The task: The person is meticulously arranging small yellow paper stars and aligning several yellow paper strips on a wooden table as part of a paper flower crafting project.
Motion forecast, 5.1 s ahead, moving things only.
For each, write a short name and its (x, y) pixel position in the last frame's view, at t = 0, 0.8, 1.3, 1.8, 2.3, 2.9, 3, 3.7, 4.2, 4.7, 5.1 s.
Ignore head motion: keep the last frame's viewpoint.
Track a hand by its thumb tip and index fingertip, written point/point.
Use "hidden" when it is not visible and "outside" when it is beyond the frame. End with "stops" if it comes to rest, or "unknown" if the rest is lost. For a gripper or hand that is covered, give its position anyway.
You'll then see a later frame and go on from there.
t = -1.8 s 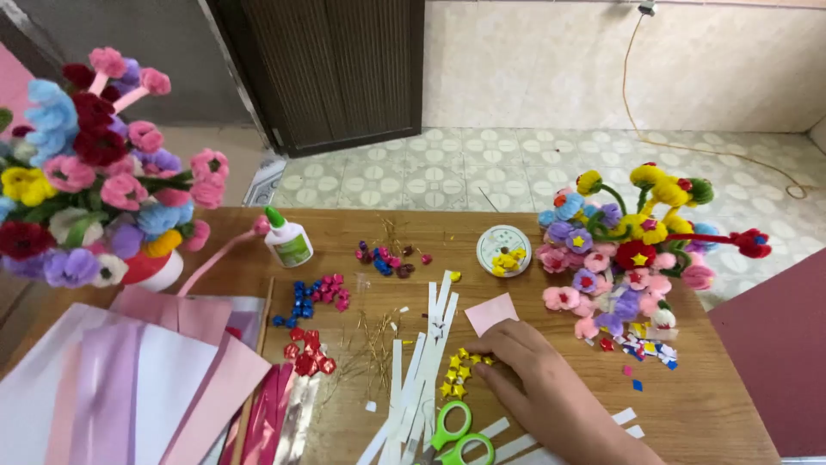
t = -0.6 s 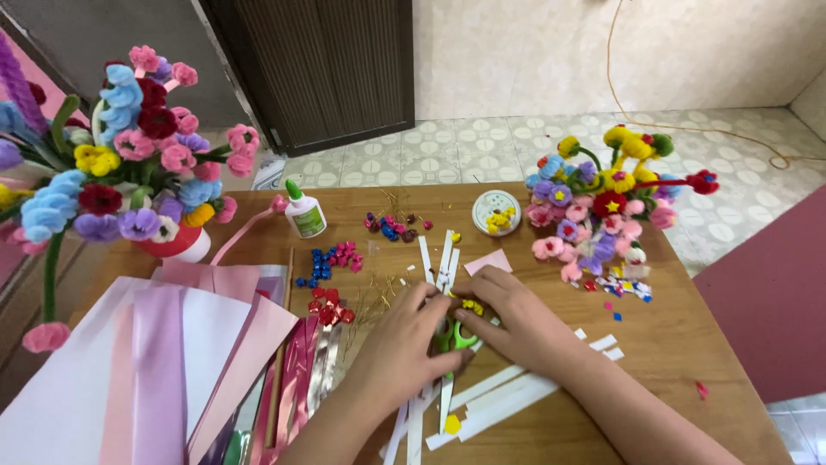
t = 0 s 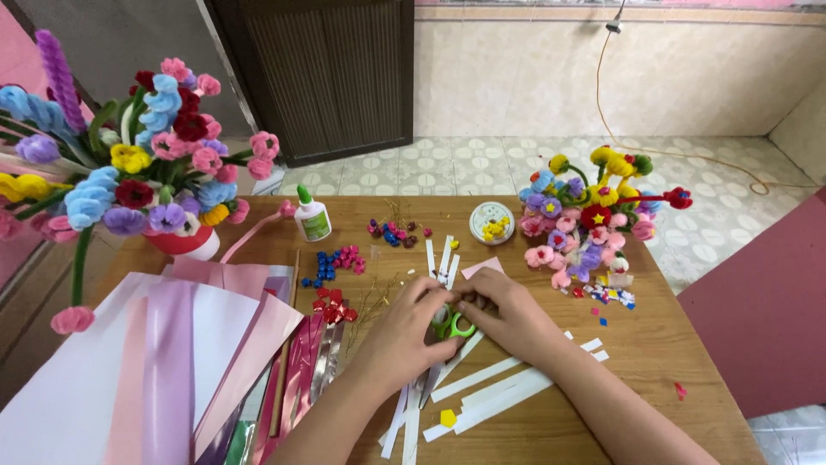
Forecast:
green-handled scissors: (443, 345) (444, 344) (447, 349) (444, 348) (445, 353) (451, 357) (450, 357) (479, 351) (672, 404) (661, 399) (661, 399)
cluster of yellow paper stars: (466, 310) (463, 309) (462, 309) (465, 308) (475, 319) (483, 333) (485, 326) stops
left hand: (460, 344)/(456, 302) (466, 343)/(449, 301) (437, 321)/(442, 299) (449, 321)/(445, 299) (464, 339)/(464, 314) (466, 366)/(446, 328) (467, 367)/(447, 330) (409, 298)/(414, 289) (439, 333)/(426, 324) (459, 340)/(450, 339) (446, 319)/(441, 317)
right hand: (462, 309)/(452, 300) (482, 298)/(463, 289) (486, 326)/(465, 298) (481, 316)/(470, 290) (499, 321)/(472, 301) (496, 316)/(466, 318) (485, 323)/(464, 318) (513, 338)/(501, 328) (690, 440)/(706, 442) (609, 388)/(616, 377) (568, 359)/(576, 371)

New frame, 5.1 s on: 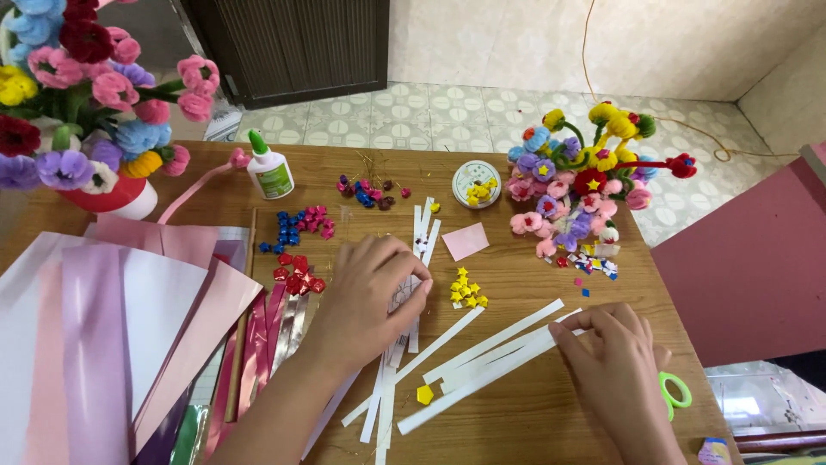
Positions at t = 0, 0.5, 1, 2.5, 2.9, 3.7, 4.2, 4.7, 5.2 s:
yellow folded paper pentagon star: (425, 394) (425, 394) (422, 393) (439, 290) (449, 287) (449, 294) stops
white paper strip: (490, 371) (444, 354) (350, 370) hidden hidden hidden hidden hidden hidden
left hand: (428, 289)/(422, 286) (459, 358)/(476, 336) (408, 291)/(389, 318) (438, 293)/(442, 267) (444, 289)/(448, 259) (449, 291)/(450, 270) stops
right hand: (554, 327)/(559, 338) (528, 295)/(531, 306) (420, 405)/(426, 388) (452, 294)/(459, 282) (462, 295)/(467, 283) (462, 301)/(466, 292) (459, 299)/(460, 293) (463, 299)/(463, 293) (453, 294)/(458, 287)

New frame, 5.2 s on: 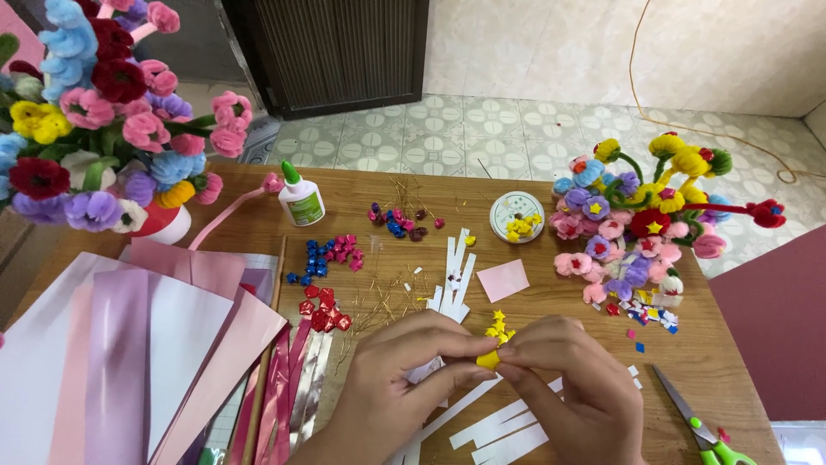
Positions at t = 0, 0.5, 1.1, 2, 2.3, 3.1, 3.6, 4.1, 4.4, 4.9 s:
left hand: (488, 368)/(496, 345) (491, 381)/(497, 359) (492, 377)/(501, 348) (490, 368)/(496, 347) (490, 369)/(495, 347) (486, 367)/(495, 348) (485, 368)/(496, 351) (484, 363)/(504, 327) (491, 365)/(495, 344) (491, 367)/(495, 346)

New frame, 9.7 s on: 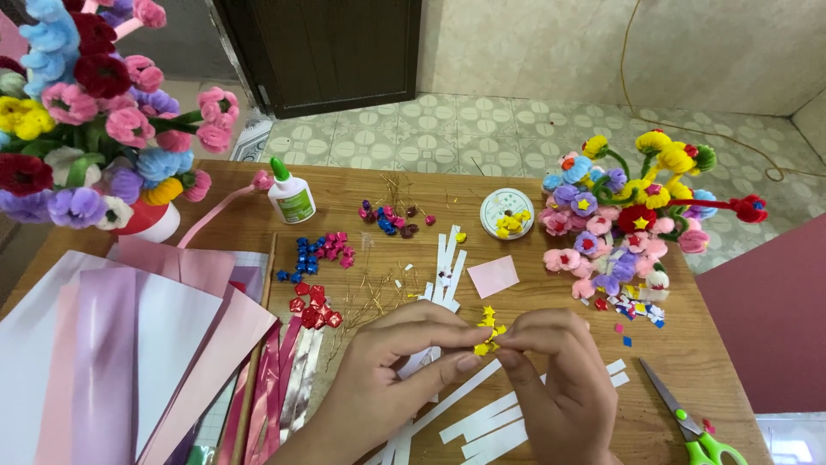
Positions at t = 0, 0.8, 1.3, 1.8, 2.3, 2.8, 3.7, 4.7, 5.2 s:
cluster of yellow paper stars: (490, 327) (490, 327) (490, 327) (491, 331) (486, 331) (491, 337) stops
bunch of yellow paper strips with white backs: (508, 421) (508, 421) (508, 421) (508, 421) (508, 421) (508, 421) (508, 421) (564, 462) outside
bunch of white paper strips: (438, 297) (438, 297) (438, 297) (438, 297) (438, 297) (438, 297) (432, 367) stops
left hand: (479, 362)/(489, 333) (484, 371)/(484, 336) (471, 356)/(473, 333) (463, 352)/(463, 342) (474, 350)/(472, 326) (482, 355)/(473, 343) (445, 337)/(425, 339) (437, 308)/(431, 303) (434, 313)/(437, 307)
right hand: (498, 347)/(500, 345) (509, 343)/(510, 351) (546, 294)/(534, 282) (488, 356)/(489, 306) (490, 346)/(480, 316) (501, 324)/(490, 320) (581, 290)/(574, 268) outside/(487, 459) unknown

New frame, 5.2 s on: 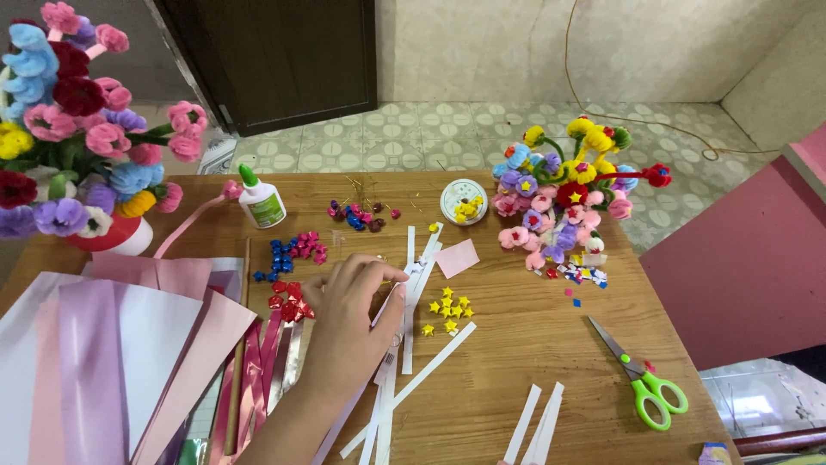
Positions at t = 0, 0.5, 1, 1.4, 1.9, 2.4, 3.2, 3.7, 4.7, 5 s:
bunch of yellow paper strips with white backs: (537, 410) (558, 417) (504, 371) (498, 370) (507, 367) (510, 366) (526, 374) (533, 368) stops
bunch of white paper strips: (396, 336) (396, 336) (401, 329) (405, 301) (402, 322) stops
left hand: (401, 291)/(403, 287) (402, 295)/(406, 291) (419, 307)/(426, 306) (458, 388)/(472, 363) (486, 448)/(502, 401) (488, 433)/(479, 369) (489, 455)/(512, 392) (515, 456)/(519, 375) (510, 453)/(508, 377) (486, 425)/(516, 380)

